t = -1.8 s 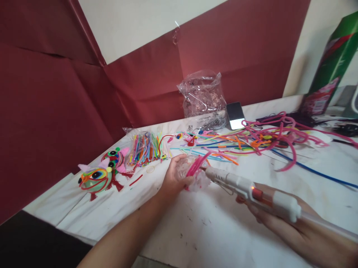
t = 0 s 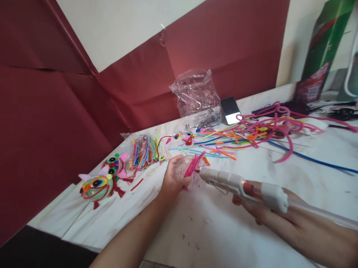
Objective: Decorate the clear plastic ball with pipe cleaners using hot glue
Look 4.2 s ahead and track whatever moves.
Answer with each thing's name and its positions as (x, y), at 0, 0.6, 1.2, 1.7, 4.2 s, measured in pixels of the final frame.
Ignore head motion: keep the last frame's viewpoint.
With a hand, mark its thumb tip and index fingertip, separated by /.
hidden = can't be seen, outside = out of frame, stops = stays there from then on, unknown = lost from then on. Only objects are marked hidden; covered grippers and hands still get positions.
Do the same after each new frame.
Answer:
white hot glue gun: (244, 188) (244, 187) (244, 185) (243, 186) (313, 191)
short pink pipe cleaner: (192, 166) (192, 166) (192, 166) (191, 166) (195, 173)
left hand: (200, 178)/(190, 156) (200, 178)/(190, 157) (200, 177)/(190, 157) (200, 178)/(190, 157) (203, 186)/(190, 159)
right hand: (252, 198)/(244, 203) (252, 196)/(248, 205) (252, 199)/(243, 203) (251, 197)/(241, 200) (266, 185)/(259, 175)

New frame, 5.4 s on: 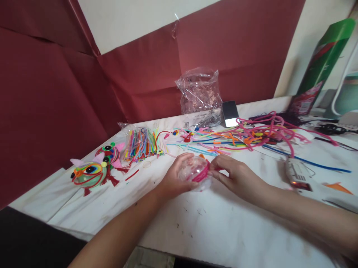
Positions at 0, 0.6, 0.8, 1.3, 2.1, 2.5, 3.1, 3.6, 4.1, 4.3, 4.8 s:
left hand: (207, 185)/(200, 155) (208, 184)/(203, 161) (208, 183)/(202, 161) (210, 182)/(200, 161) (212, 186)/(203, 159) (209, 185)/(201, 161) (206, 186)/(202, 161) (205, 186)/(203, 162) (207, 184)/(202, 161) (209, 183)/(201, 159) (211, 181)/(200, 158)
right hand: (219, 168)/(221, 174) (217, 173)/(218, 179) (216, 175)/(218, 181) (217, 175)/(218, 180) (218, 173)/(220, 178) (218, 173)/(218, 176) (223, 170)/(218, 175) (221, 171)/(221, 178) (220, 173)/(221, 180) stops

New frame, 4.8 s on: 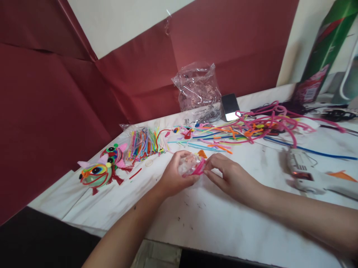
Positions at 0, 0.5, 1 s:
right hand: (215, 168)/(217, 176) (216, 165)/(213, 167) (216, 171)/(215, 177)

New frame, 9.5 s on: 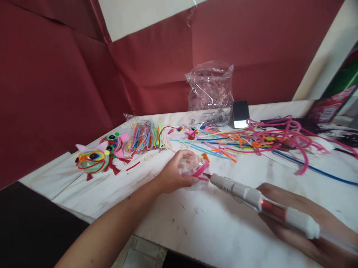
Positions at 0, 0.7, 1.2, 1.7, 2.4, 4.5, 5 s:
white hot glue gun: (263, 204) (262, 204) (261, 204) (260, 203) hidden (307, 194) (307, 194)

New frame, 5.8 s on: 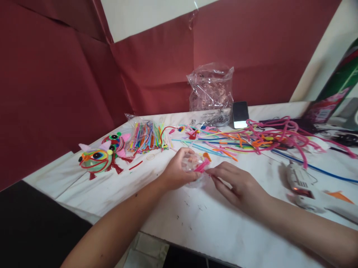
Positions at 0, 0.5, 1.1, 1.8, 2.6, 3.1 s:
clear plastic ball: (195, 169) (195, 170) (197, 168) (195, 169) (196, 166) (194, 158)
short pink pipe cleaner: (202, 167) (196, 170) (197, 170) (195, 168) (201, 161) (197, 156)
left hand: (209, 174)/(203, 154) (200, 156)/(202, 152) (201, 166)/(201, 151) (202, 157)/(200, 151) (205, 167)/(200, 152) (205, 160)/(196, 149)
right hand: (225, 177)/(213, 175) (222, 172)/(212, 167) (223, 168)/(214, 164) (222, 171)/(212, 164) (232, 149)/(236, 159) (228, 155)/(229, 157)

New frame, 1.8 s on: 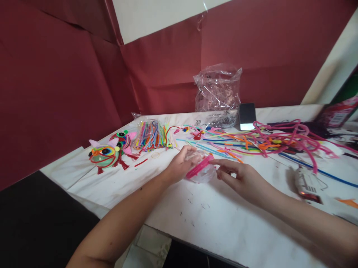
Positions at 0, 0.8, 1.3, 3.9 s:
clear plastic ball: (199, 167) (200, 164) (198, 157) (192, 155)
short pink pipe cleaner: (200, 167) (206, 160) (202, 155) (196, 153)
left hand: (207, 156)/(205, 150) (210, 166)/(205, 151) (209, 159)/(200, 148) (201, 156)/(195, 144)
right hand: (227, 170)/(216, 163) (238, 148)/(241, 159) (233, 154)/(234, 157) unknown

